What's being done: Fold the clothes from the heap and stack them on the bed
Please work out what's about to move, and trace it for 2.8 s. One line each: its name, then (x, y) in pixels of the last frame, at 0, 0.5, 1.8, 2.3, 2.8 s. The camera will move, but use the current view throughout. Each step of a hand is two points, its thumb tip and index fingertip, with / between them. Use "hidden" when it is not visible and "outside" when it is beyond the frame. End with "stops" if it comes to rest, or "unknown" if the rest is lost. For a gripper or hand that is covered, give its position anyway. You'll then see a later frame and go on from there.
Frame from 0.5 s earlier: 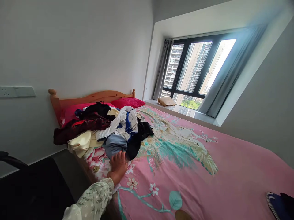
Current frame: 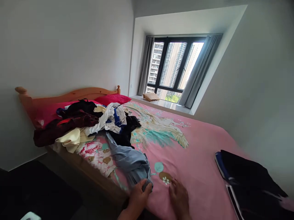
blue-gray pants: (131, 162) outside outside outside (228, 183)
left hand: (151, 182)/(151, 187) outside outside (212, 151)/(209, 148) (194, 176)/(197, 161)
right hand: (171, 185)/(171, 181) outside outside outside outside

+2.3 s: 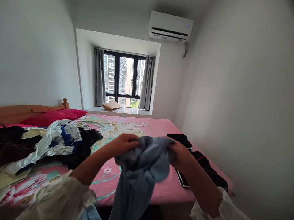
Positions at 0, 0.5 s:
blue-gray pants: (140, 168) (141, 146)
left hand: (131, 132)/(130, 132) (122, 149)/(125, 141)
right hand: (168, 138)/(164, 136) (168, 164)/(162, 155)

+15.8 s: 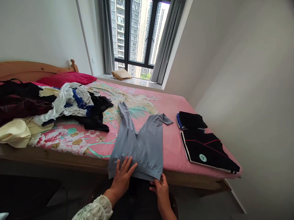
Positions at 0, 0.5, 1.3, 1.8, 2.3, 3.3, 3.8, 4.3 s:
blue-gray pants: (138, 145) (138, 147) (137, 149) (138, 148) (138, 148) (132, 156) (130, 158) (126, 164)
left hand: (125, 174)/(136, 164) (129, 176)/(136, 173) (135, 178)/(134, 178) (134, 174)/(132, 175) (135, 173)/(133, 173) (119, 173)/(117, 177) (115, 173)/(110, 168) (105, 173)/(103, 166)
right hand: (155, 176)/(158, 172) (156, 176)/(157, 173) (155, 180)/(154, 178) (154, 179)/(158, 174) (155, 183)/(155, 175) (147, 200)/(146, 188) (144, 209)/(138, 202) unknown

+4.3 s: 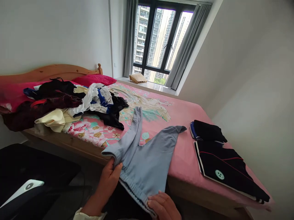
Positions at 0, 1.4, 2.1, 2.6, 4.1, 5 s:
blue-gray pants: (142, 160) (142, 158) (145, 161) (150, 163) (152, 165) (152, 159)
left hand: (124, 164)/(122, 158) (117, 185)/(120, 186) (123, 196)/(120, 196) (130, 196)/(138, 177) (139, 195)/(151, 183) (158, 189)/(160, 180)

